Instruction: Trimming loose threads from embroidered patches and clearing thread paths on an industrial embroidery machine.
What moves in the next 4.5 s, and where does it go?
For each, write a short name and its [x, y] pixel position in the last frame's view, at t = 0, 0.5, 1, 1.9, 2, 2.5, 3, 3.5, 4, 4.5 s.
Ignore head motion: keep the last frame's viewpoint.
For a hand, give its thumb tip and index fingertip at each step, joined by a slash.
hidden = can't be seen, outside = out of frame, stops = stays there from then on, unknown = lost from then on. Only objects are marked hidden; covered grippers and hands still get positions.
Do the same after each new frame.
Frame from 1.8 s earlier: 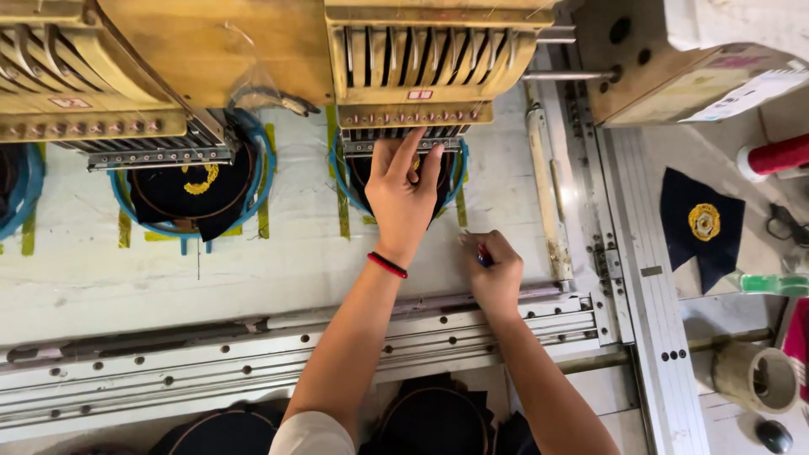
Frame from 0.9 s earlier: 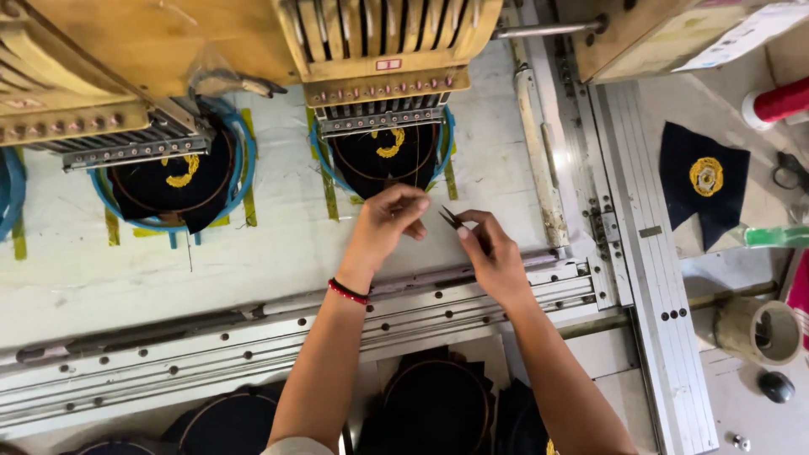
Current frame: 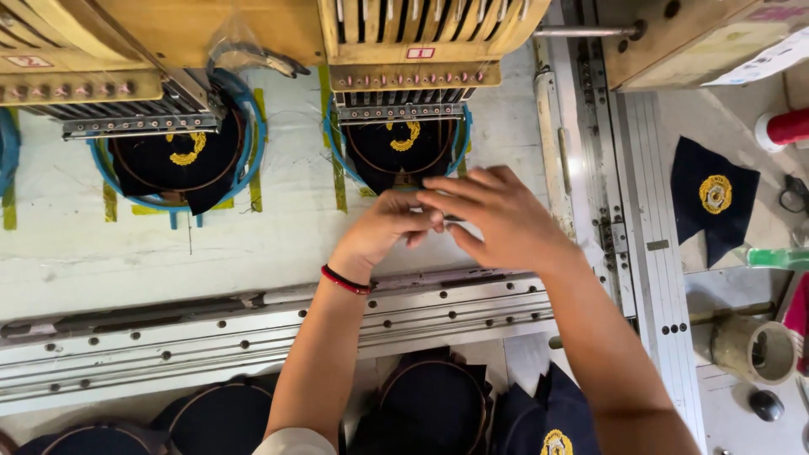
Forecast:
red and blue thread snips: [455, 221] [482, 212] stops
thin gold embroidery thread: [421, 177] [445, 118] [446, 113] [438, 143] [437, 146] [433, 160] hidden hidden hidden hidden
left hand: [445, 213]/[443, 214] [421, 123]/[431, 123] [424, 122]/[419, 132] [435, 125]/[434, 132] [439, 136]/[442, 145] [414, 139]/[425, 137] [415, 137]/[404, 146] stops
right hand: [454, 215]/[423, 191] [453, 111]/[458, 116] [457, 109]/[460, 113] [438, 116]/[435, 116] [437, 132]/[423, 127] [442, 143]/[444, 144] [439, 137]/[435, 141] stops

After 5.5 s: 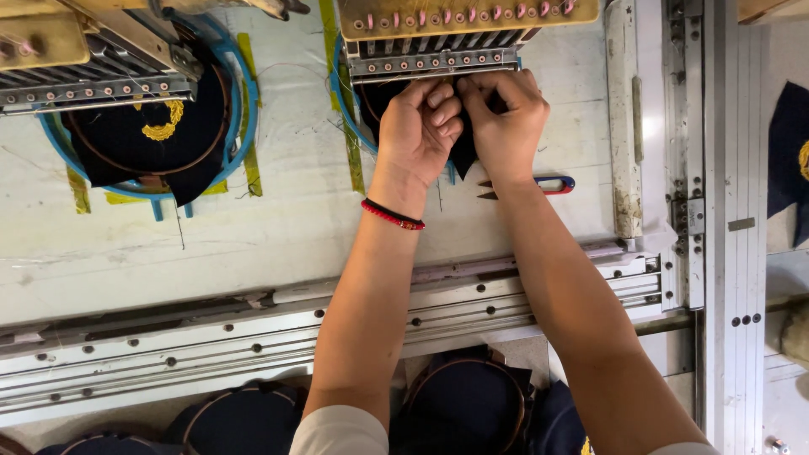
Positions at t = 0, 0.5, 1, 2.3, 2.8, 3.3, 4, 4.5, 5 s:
red and blue thread snips: [538, 186] [538, 186] [538, 186] [538, 186] [538, 186] [508, 178] [516, 182] stops
left hand: [440, 86]/[427, 95] [439, 84]/[428, 95] [439, 87]/[428, 95] [444, 81]/[433, 93] [441, 57]/[438, 76] [425, 208]/[428, 200] [430, 193]/[438, 184] [441, 192]/[436, 182] [448, 234]/[451, 226]
right hand: [467, 83]/[469, 96] [469, 84]/[469, 95] [471, 84]/[469, 94] [474, 79]/[469, 89] [461, 72]/[465, 77] [505, 191]/[516, 165] [531, 187]/[529, 184] [536, 186]/[530, 183] [529, 187]/[525, 183]

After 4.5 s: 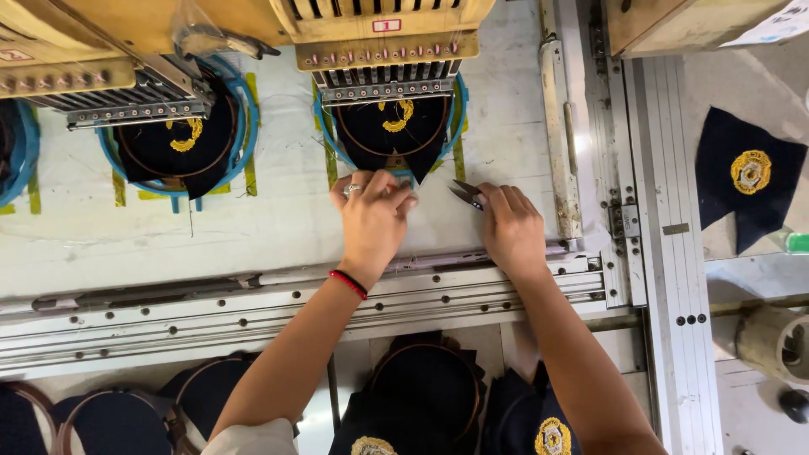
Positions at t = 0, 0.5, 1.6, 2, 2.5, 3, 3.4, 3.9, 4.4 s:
red and blue thread snips: [471, 196] [470, 197] [432, 197] [454, 186] [454, 188] [469, 171] [463, 173] [460, 227] [451, 178]
left hand: [410, 202]/[406, 193] [417, 238]/[417, 230] [386, 222]/[383, 212] [410, 196]/[418, 181] [417, 187]/[430, 182] [419, 206]/[417, 214] [418, 202]/[420, 203] [428, 208]/[424, 220] [413, 199]/[413, 213]
right hand: [487, 196]/[482, 194] [482, 197]/[479, 194] [441, 206]/[413, 202] [455, 204]/[438, 185] [452, 202]/[439, 189] [474, 189]/[460, 151] [465, 182]/[452, 160] [460, 233]/[448, 211] [459, 191]/[443, 164]

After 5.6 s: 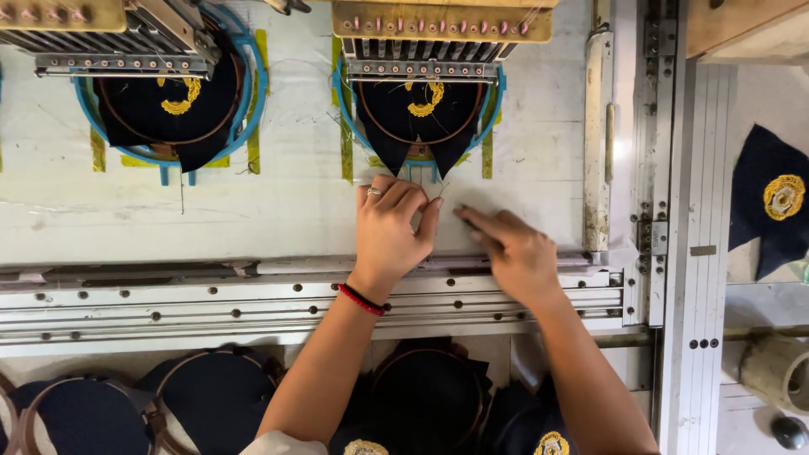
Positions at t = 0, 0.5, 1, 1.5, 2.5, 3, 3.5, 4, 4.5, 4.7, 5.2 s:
red and blue thread snips: [473, 224] [500, 229] [470, 215] [444, 194] [394, 155] [392, 155] [390, 155] [416, 162] [468, 146] [462, 145] [460, 146]
left hand: [434, 197]/[423, 217] [424, 219]/[447, 208] [331, 156]/[336, 142] [315, 148]/[318, 137] [354, 161]/[352, 152] [354, 158]/[351, 145] [354, 159]/[354, 151] [359, 152]/[360, 156] [392, 224]/[391, 225] [369, 192]/[368, 179] [363, 163]/[368, 181]
right hand: [471, 233]/[459, 213] [489, 237]/[494, 194] [469, 228]/[468, 195] [392, 181]/[378, 140] [397, 156]/[384, 142] [392, 152]/[376, 142] [392, 157]/[377, 146] [410, 168]/[400, 148] [452, 147]/[460, 123] stops

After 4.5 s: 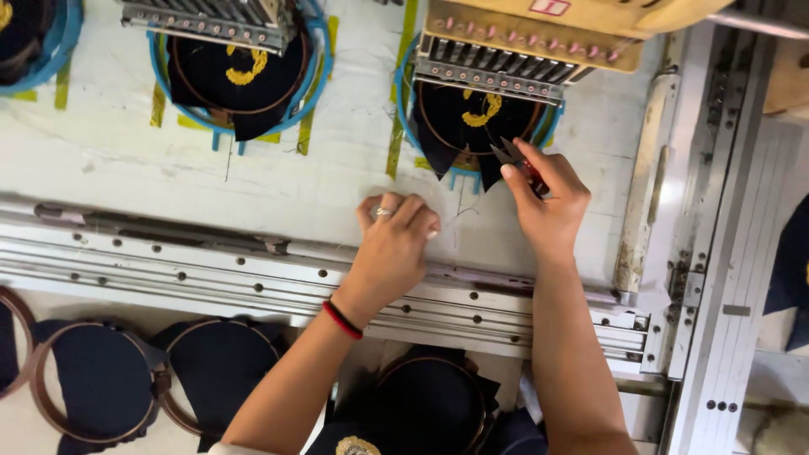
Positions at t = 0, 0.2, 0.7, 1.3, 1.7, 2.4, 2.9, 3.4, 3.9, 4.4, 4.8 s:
left hand: [429, 230]/[429, 231] [414, 194]/[415, 181] [415, 165]/[416, 183] [449, 243]/[447, 246] [451, 186]/[454, 181] [445, 193]/[444, 202] [455, 181]/[453, 187] [431, 180]/[428, 185] [420, 178]/[426, 176] [438, 218]/[443, 215] [511, 294]/[486, 218]
right hand: [505, 165]/[519, 142] [504, 164]/[516, 142] [503, 165]/[515, 144] [504, 160]/[519, 144] [507, 161]/[520, 143] [503, 161]/[515, 142] [506, 161]/[517, 144] [502, 162]/[516, 144] [502, 162]/[516, 145] [503, 160]/[517, 144] [516, 158]/[536, 137]

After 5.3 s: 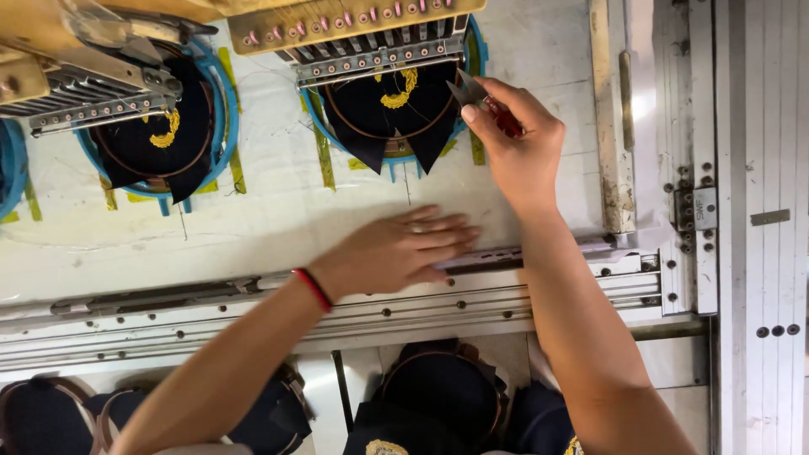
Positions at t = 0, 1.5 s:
left hand: [451, 284]/[478, 241] [331, 266]/[392, 259]

